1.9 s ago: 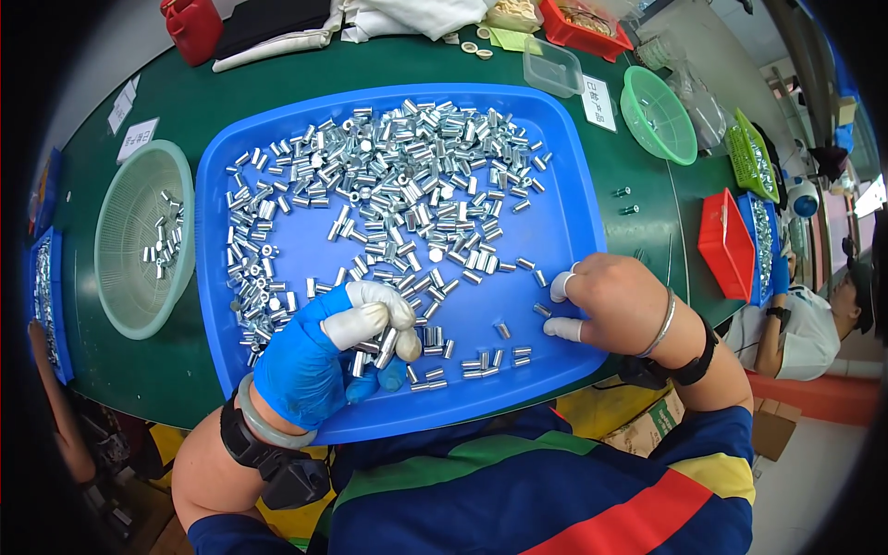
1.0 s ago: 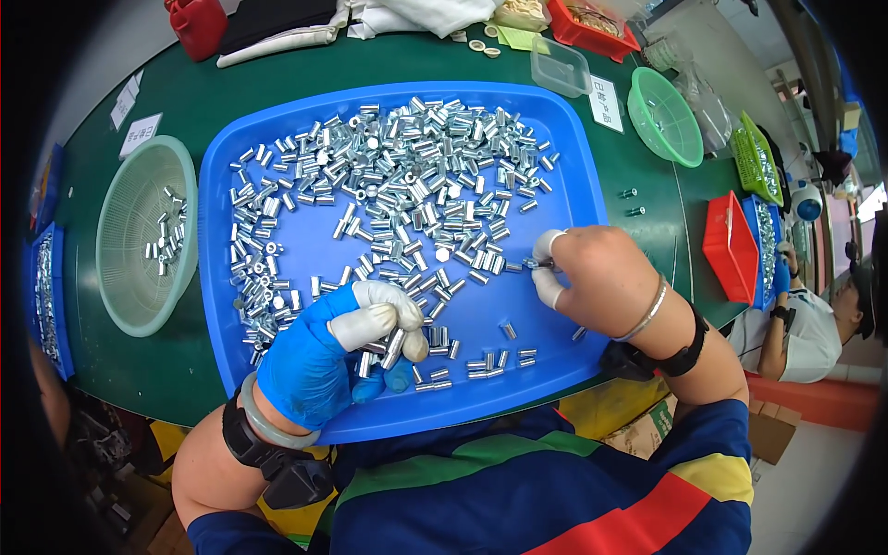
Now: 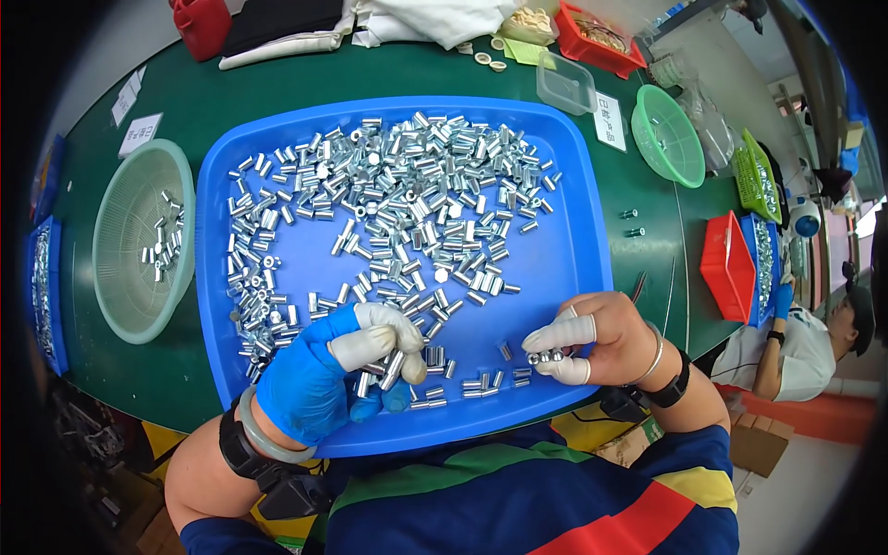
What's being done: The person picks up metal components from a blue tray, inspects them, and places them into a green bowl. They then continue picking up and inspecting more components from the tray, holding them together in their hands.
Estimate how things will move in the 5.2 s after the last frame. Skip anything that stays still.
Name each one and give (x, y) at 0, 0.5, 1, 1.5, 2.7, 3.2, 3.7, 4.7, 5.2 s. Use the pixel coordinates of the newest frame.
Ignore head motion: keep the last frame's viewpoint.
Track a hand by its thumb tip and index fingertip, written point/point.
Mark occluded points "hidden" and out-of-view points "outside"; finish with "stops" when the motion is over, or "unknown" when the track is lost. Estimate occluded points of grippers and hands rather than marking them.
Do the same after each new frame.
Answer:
handful of silver metal sleeves: (382, 372) (379, 374) (369, 356) (135, 245) hidden hidden hidden hidden hidden
small row of silver metal sleeves: (547, 357) (537, 372) (399, 359) hidden hidden hidden hidden hidden hidden
handful of silver metal sleeves: hidden hidden hidden hidden hidden hidden hidden (398, 316) (370, 265)
left hand: (380, 334)/(409, 347) (376, 331)/(409, 346) (369, 292)/(416, 321) (98, 219)/(115, 205) (390, 367)/(392, 348) (398, 361)/(396, 334) (412, 356)/(406, 332) (393, 339)/(400, 306) (383, 284)/(382, 249)
right hand: (543, 369)/(532, 348) (540, 385)/(524, 365) (416, 377)/(376, 336) (444, 313)/(424, 296) (464, 332)/(455, 315) (458, 334)/(452, 317) (450, 325)/(443, 306) (461, 312)/(447, 297) (468, 338)/(459, 330)

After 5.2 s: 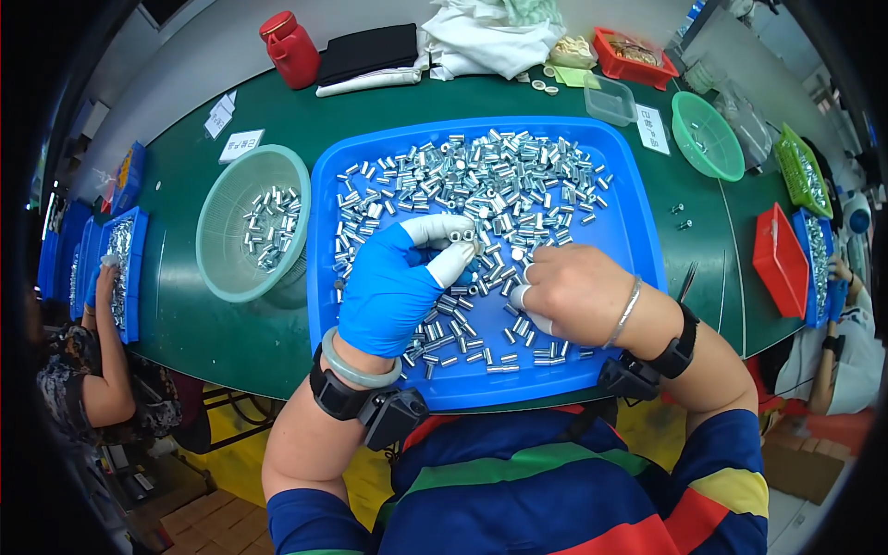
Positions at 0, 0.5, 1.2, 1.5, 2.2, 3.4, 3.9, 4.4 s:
handful of silver metal sleeves: (462, 237) (481, 247) (514, 311) (517, 324) (518, 327) (461, 281) stops
left hand: (472, 251)/(472, 226) (485, 259)/(488, 234) (518, 326)/(530, 304) (519, 337)/(532, 317) (518, 341)/(531, 316) (471, 244)/(489, 258) stops
right hand: (540, 313)/(533, 305) (527, 321)/(519, 313) (539, 328)/(541, 305) (539, 341)/(542, 318) (538, 344)/(543, 320) (584, 332)/(567, 319) (557, 331)/(543, 321) (522, 326)/(522, 317)

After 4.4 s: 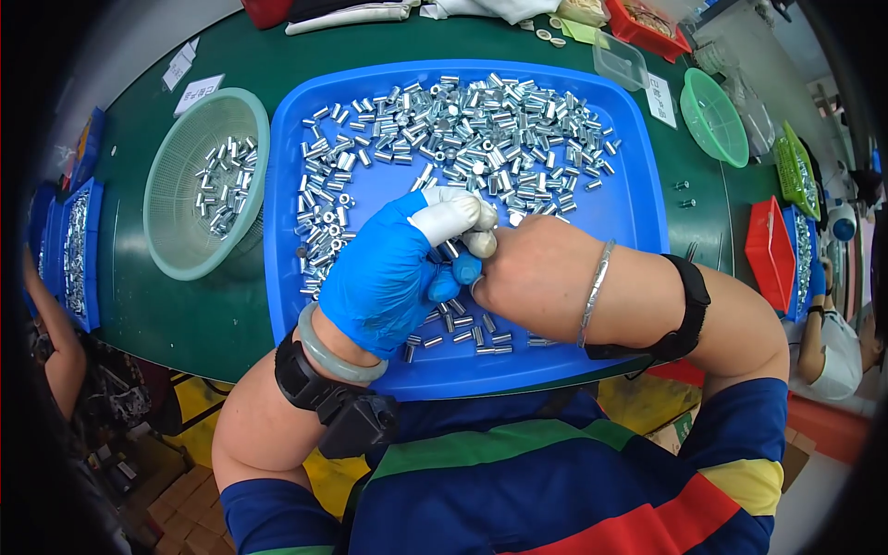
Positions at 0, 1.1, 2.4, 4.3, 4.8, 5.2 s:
handful of silver metal sleeves: (448, 251) (492, 302) (458, 252) hidden hidden (482, 285)
left hand: (464, 202)/(487, 219) (513, 256)/(537, 289) (468, 203)/(488, 225) (531, 306)/(547, 313) (531, 287)/(549, 306) (503, 236)/(528, 275)
right hand: (514, 300)/(515, 290) (542, 319)/(531, 298) (578, 250)/(569, 237) (596, 343)/(604, 324) (599, 338)/(603, 317) (603, 299)/(601, 263)

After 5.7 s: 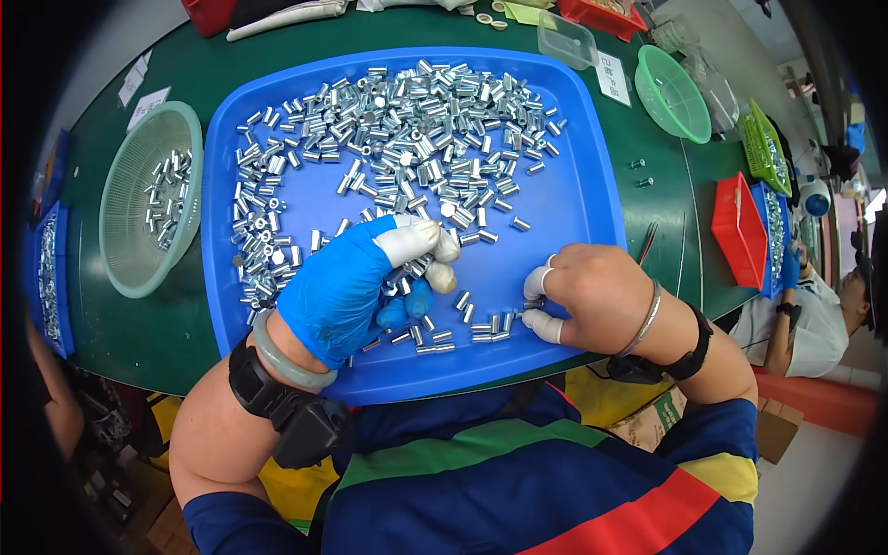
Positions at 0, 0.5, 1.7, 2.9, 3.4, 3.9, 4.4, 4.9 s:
handful of silver metal sleeves: (405, 279) (402, 281) hidden hidden (400, 279) (398, 279) (402, 280) (411, 310)
right hand: (540, 317)/(542, 299) (539, 327)/(527, 310) (567, 320)/(533, 308) (553, 304)/(523, 280) (553, 299)/(520, 271) (541, 290)/(510, 264) (538, 300)/(523, 284) (537, 329)/(529, 309)

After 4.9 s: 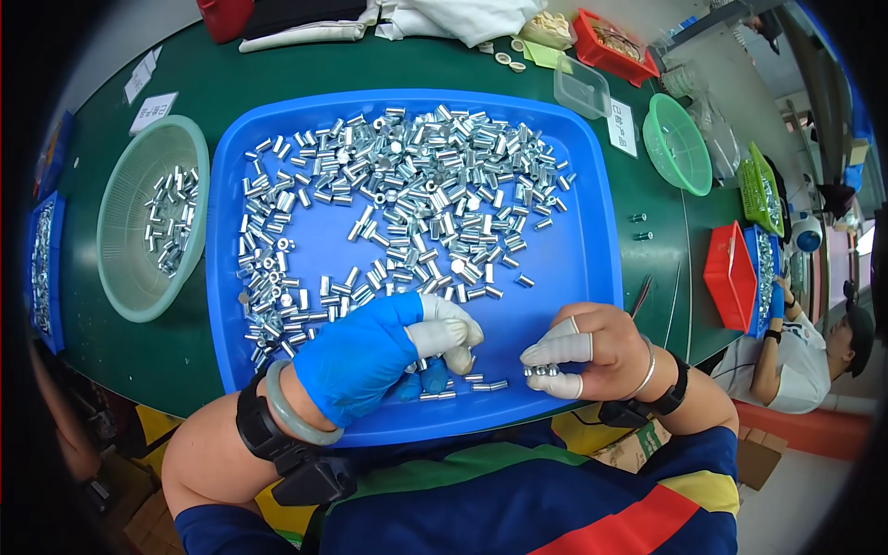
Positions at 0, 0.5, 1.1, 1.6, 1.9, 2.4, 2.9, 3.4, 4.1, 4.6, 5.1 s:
handful of silver metal sleeves: (419, 364) (420, 367) (421, 368) (421, 368) (431, 343) (209, 246) (159, 208) hidden hidden hidden hidden
small row of silver metal sleeves: (541, 370) (536, 368) (536, 366) (530, 345) (501, 359) hidden hidden hidden hidden hidden hidden
single silver metal sleeve: hidden hidden hidden hidden hidden hidden hidden (593, 360) (599, 327) (607, 320) (599, 317)
metal tweezers: (641, 297) (641, 297) (641, 297) (641, 297) (641, 297) (641, 297) (641, 297) (641, 297) (669, 320) (651, 335) (641, 346)
left hand: (455, 325)/(476, 337) (448, 328)/(469, 340) (448, 332)/(470, 342) (455, 330)/(472, 340) (447, 289)/(478, 319) (182, 182)/(216, 182) (150, 182)/(167, 155) (589, 361)/(584, 353) (595, 328)/(598, 312) (601, 322)/(604, 312) (597, 316)/(599, 307)
right hand: (534, 380)/(528, 364) (531, 381)/(526, 363) (533, 377)/(530, 359) (531, 359)/(524, 338) (496, 367)/(481, 333) (537, 352)/(530, 320) (518, 331)/(516, 311) (595, 380)/(618, 362) (665, 329)/(675, 322) (646, 341)/(663, 332) (639, 357)/(655, 352)

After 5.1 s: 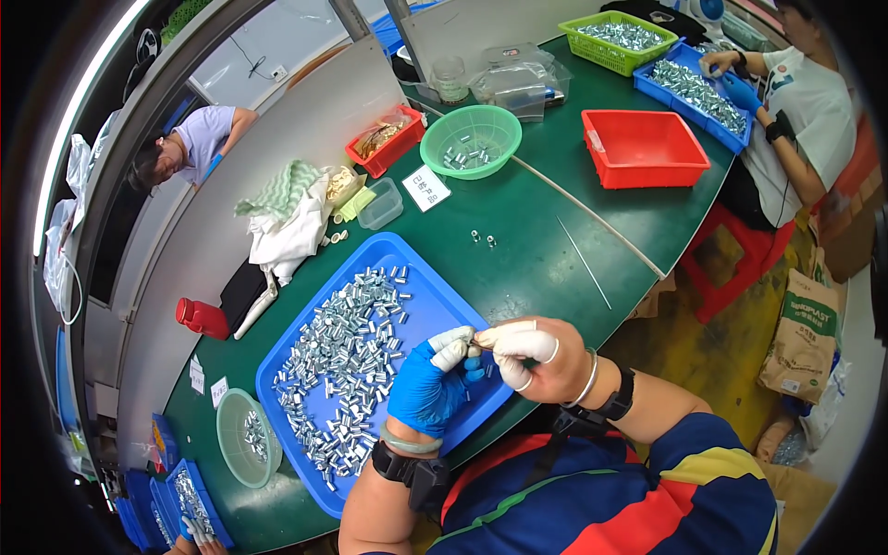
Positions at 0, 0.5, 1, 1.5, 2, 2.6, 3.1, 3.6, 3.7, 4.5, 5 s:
single silver metal sleeve: (472, 341) (477, 340) (476, 344) (474, 347) (447, 419) hidden hidden hidden hidden hidden hidden
metal tweezers: (488, 343) (504, 334) (565, 285) (556, 301) (528, 278) (525, 278) (525, 278) hidden hidden hidden hidden
left hand: (459, 345)/(472, 332) (467, 343)/(476, 329) (466, 312)/(474, 296) (461, 348)/(466, 331) (434, 422)/(448, 405) (353, 412)/(364, 390) (324, 395)/(333, 377) (330, 393)/(338, 377) (330, 392)/(338, 376) (360, 393)/(369, 379) (374, 397)/(386, 384)
right hand: (502, 349)/(500, 339) (512, 330)/(512, 321) (579, 283)/(585, 268) (569, 300)/(576, 282) (550, 297)/(540, 295) (505, 354)/(490, 358) (464, 394)/(459, 385) (443, 343)/(427, 339) (445, 345)/(425, 348) (448, 369)/(429, 369) (457, 392)/(439, 394)

